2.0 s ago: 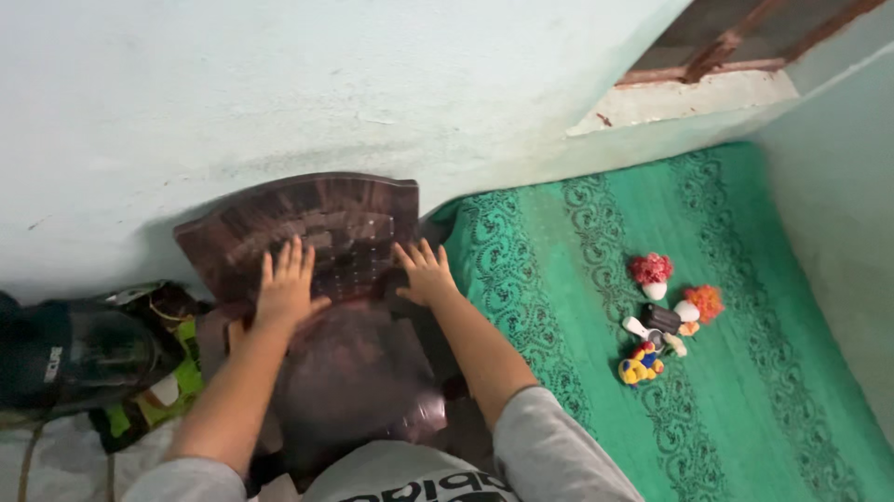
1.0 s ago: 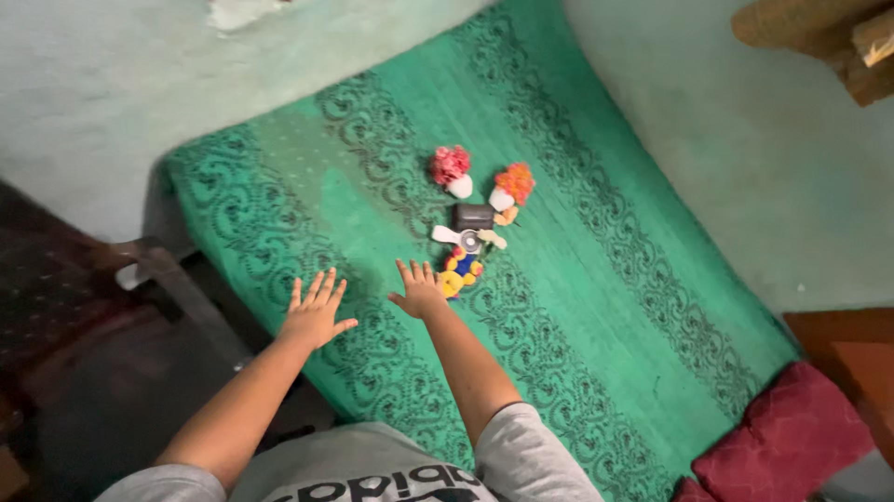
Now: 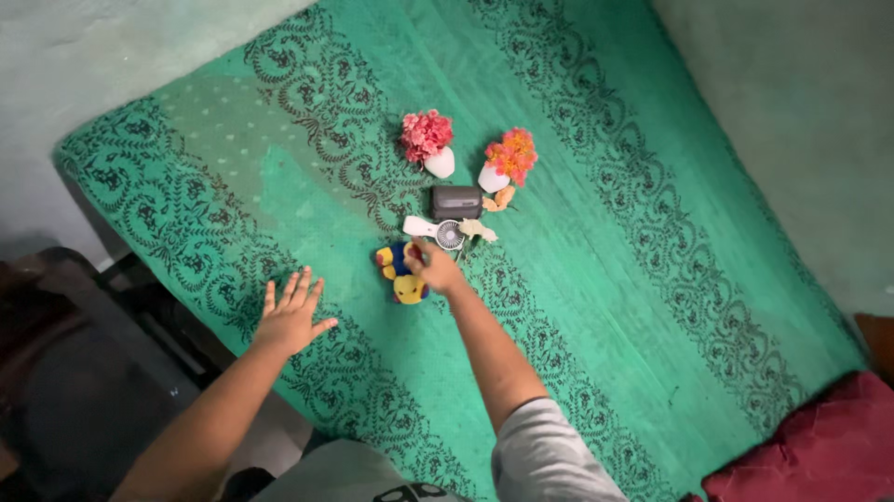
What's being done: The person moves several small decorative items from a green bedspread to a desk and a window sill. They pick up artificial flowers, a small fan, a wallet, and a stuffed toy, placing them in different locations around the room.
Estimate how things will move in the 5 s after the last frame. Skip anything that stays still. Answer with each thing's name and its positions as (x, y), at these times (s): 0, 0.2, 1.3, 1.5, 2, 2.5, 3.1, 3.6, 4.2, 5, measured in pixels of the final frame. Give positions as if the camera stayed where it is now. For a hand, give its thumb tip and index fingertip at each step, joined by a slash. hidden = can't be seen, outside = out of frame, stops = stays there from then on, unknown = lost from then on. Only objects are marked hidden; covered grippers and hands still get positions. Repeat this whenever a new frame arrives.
yellow and blue stuffed toy: (402, 272) (429, 231) stops
left hand: (335, 322)/(319, 278) (338, 319)/(321, 277) (295, 320)/(265, 288) (283, 316)/(251, 284) (278, 323)/(244, 289) (264, 333)/(228, 299) (259, 324)/(228, 288) (239, 370)/(203, 336) (87, 440)/(13, 420) (259, 354)/(232, 305)
right hand: (409, 264)/(416, 240) (413, 235)/(423, 215) (383, 161)/(383, 127) (322, 257)/(294, 231) (338, 153)/(353, 126) (284, 153)/(289, 116) (305, 239)/(310, 205) (253, 313)/(246, 297) (109, 422)/(73, 383) (310, 333)/(326, 295)

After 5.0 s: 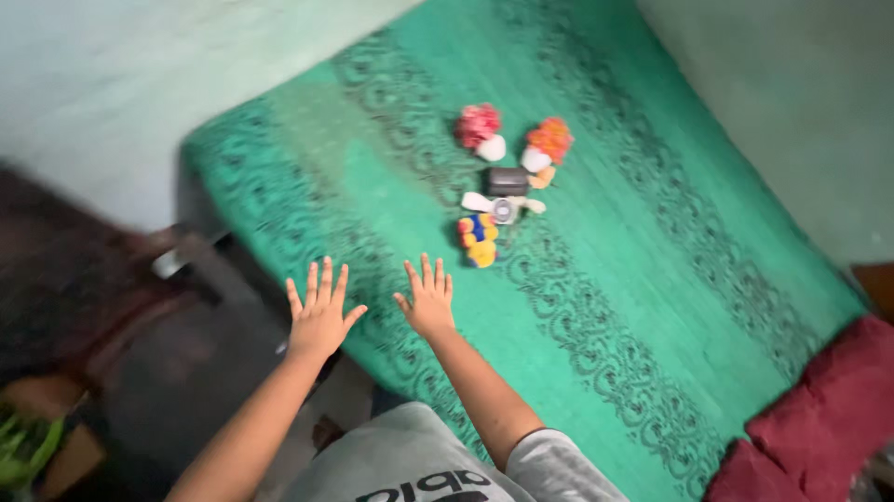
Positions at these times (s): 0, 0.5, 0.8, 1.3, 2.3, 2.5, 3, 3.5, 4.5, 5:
pink artificial flowers in white pot: (481, 131) (481, 131) (481, 131) (481, 131) (481, 131) (481, 131) (485, 91) (416, 124) outside outside
orange artificial flowers in white pot: (548, 144) (548, 144) (548, 144) (548, 144) (538, 99) (527, 81) (385, 122) (313, 178) outside outside
small white handheld fan: (493, 208) (493, 208) (493, 208) (473, 184) (420, 171) (434, 168) (434, 149) stops
white artificial flower sprig: (529, 206) (529, 206) (510, 184) (523, 197) (524, 172) stops
left hand: (364, 308)/(342, 265) (460, 231)/(455, 191) (473, 218)/(473, 175) (463, 218)/(451, 186) (423, 194)/(415, 192) (435, 189)/(419, 176) (413, 156)/(397, 144) (348, 212)/(322, 195) outside outside
right hand: (396, 296)/(408, 262) (487, 231)/(506, 217) (493, 196)/(500, 203) (506, 207)/(509, 208) (511, 126)/(544, 123) (507, 117)/(534, 102) (485, 118)/(506, 93) (413, 151)/(409, 132) outside outside

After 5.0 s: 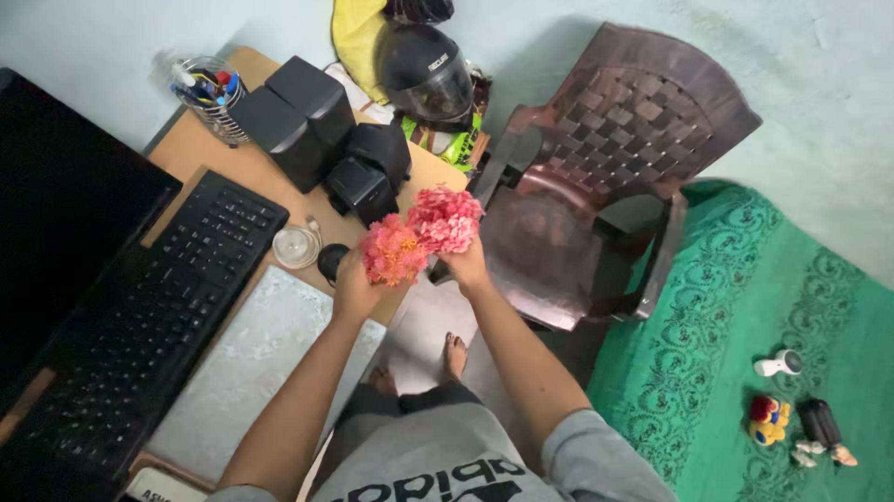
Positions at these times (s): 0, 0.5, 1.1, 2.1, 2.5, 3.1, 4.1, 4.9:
pink artificial flowers in white pot: (446, 220) (408, 204) (401, 218) stops
orange artificial flowers in white pot: (394, 251) (369, 240) (368, 272) stops
small white handheld fan: (781, 364) (781, 364) (781, 364) (781, 364) (781, 364) (811, 435) (796, 436) (715, 422)
dark wallet: (819, 423) (819, 423) (819, 423) (819, 423) (819, 423) (819, 423) (812, 453) (750, 438)
yellow and blue stuffed toy: (767, 420) (767, 420) (767, 420) (767, 420) (756, 442) (802, 486) (851, 480) (744, 455)
white artificial flower sprig: (807, 452) (807, 452) (807, 452) (807, 452) (807, 452) (807, 452) (873, 500) (835, 449)
peach artificial flower sprig: (844, 455) (844, 455) (844, 455) (844, 455) (844, 455) (844, 455) (891, 492) (788, 466)
left hand: (407, 277)/(385, 242) (383, 271)/(338, 227) (449, 226)/(413, 167) (757, 432)/(773, 378) (742, 400)/(715, 378) (778, 435)/(784, 420) (790, 461)/(772, 441) (699, 440)/(693, 429)
right hand: (433, 246)/(450, 217) (406, 235)/(426, 197) (446, 227)/(481, 190) (726, 428)/(763, 436) (725, 453)/(762, 451) (770, 498)/(787, 492) (816, 478)/(830, 478) (722, 461)/(717, 457)

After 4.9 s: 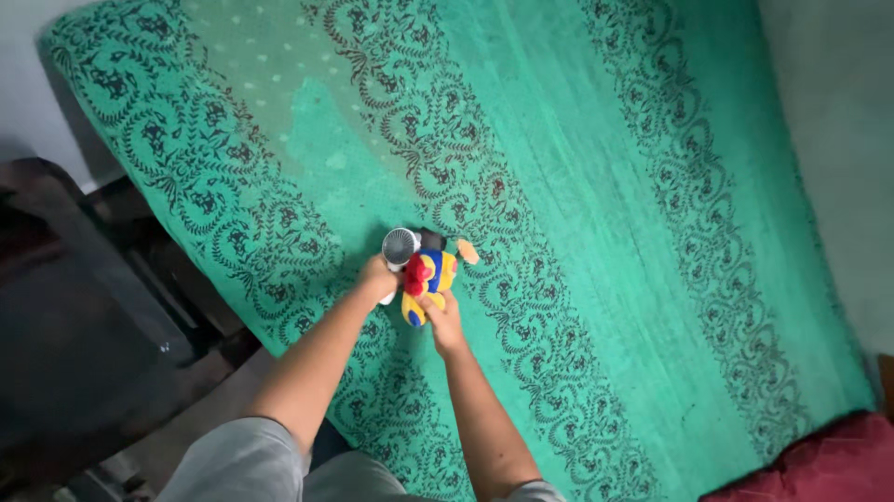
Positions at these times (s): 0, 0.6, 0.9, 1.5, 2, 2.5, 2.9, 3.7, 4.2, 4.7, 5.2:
small white handheld fan: (398, 255) (192, 321) outside outside outside outside outside outside stops
dark wallet: (430, 244) (223, 311) outside outside outside outside outside stops
yellow and blue stuffed toy: (427, 283) (264, 333) outside outside outside outside outside stops
white artificial flower sprig: (450, 243) (326, 301) (84, 444) outside outside outside outside stops
peach artificial flower sprig: (467, 252) (312, 261) (48, 390) outside outside outside outside stops
left hand: (411, 274)/(405, 261) (252, 298)/(255, 290) (34, 403)/(51, 379) outside outside outside outside outside outside outside outside
right hand: (424, 298)/(426, 286) (290, 326)/(304, 289) (96, 436)/(102, 383) outside outside outside outside outside outside outside outside

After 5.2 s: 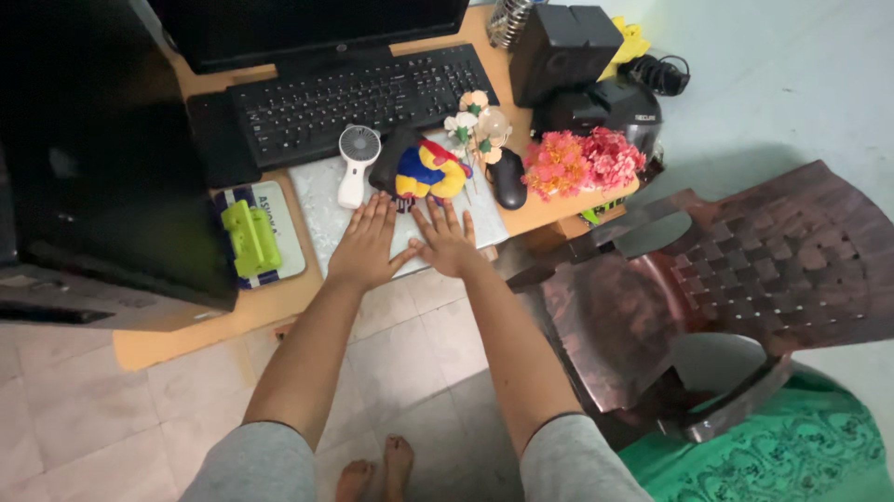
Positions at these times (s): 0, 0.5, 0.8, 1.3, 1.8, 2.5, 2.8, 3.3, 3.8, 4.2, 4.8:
left hand: (414, 247)/(390, 201) (391, 228)/(385, 195) (390, 219)/(383, 190) (388, 220)/(387, 185) (390, 217)/(388, 191) (391, 220)/(390, 194) (393, 220)/(388, 186) (396, 228)/(393, 202) (401, 237)/(400, 208) (403, 241)/(403, 213) (403, 245)/(405, 215)
right hand: (412, 243)/(416, 208) (402, 217)/(418, 190) (400, 210)/(419, 182) (397, 208)/(416, 172) (398, 208)/(413, 179) (399, 211)/(415, 182) (402, 213)/(420, 178) (405, 220)/(418, 190) (408, 229)/(421, 197) (409, 230)/(423, 200) (416, 234)/(419, 214)

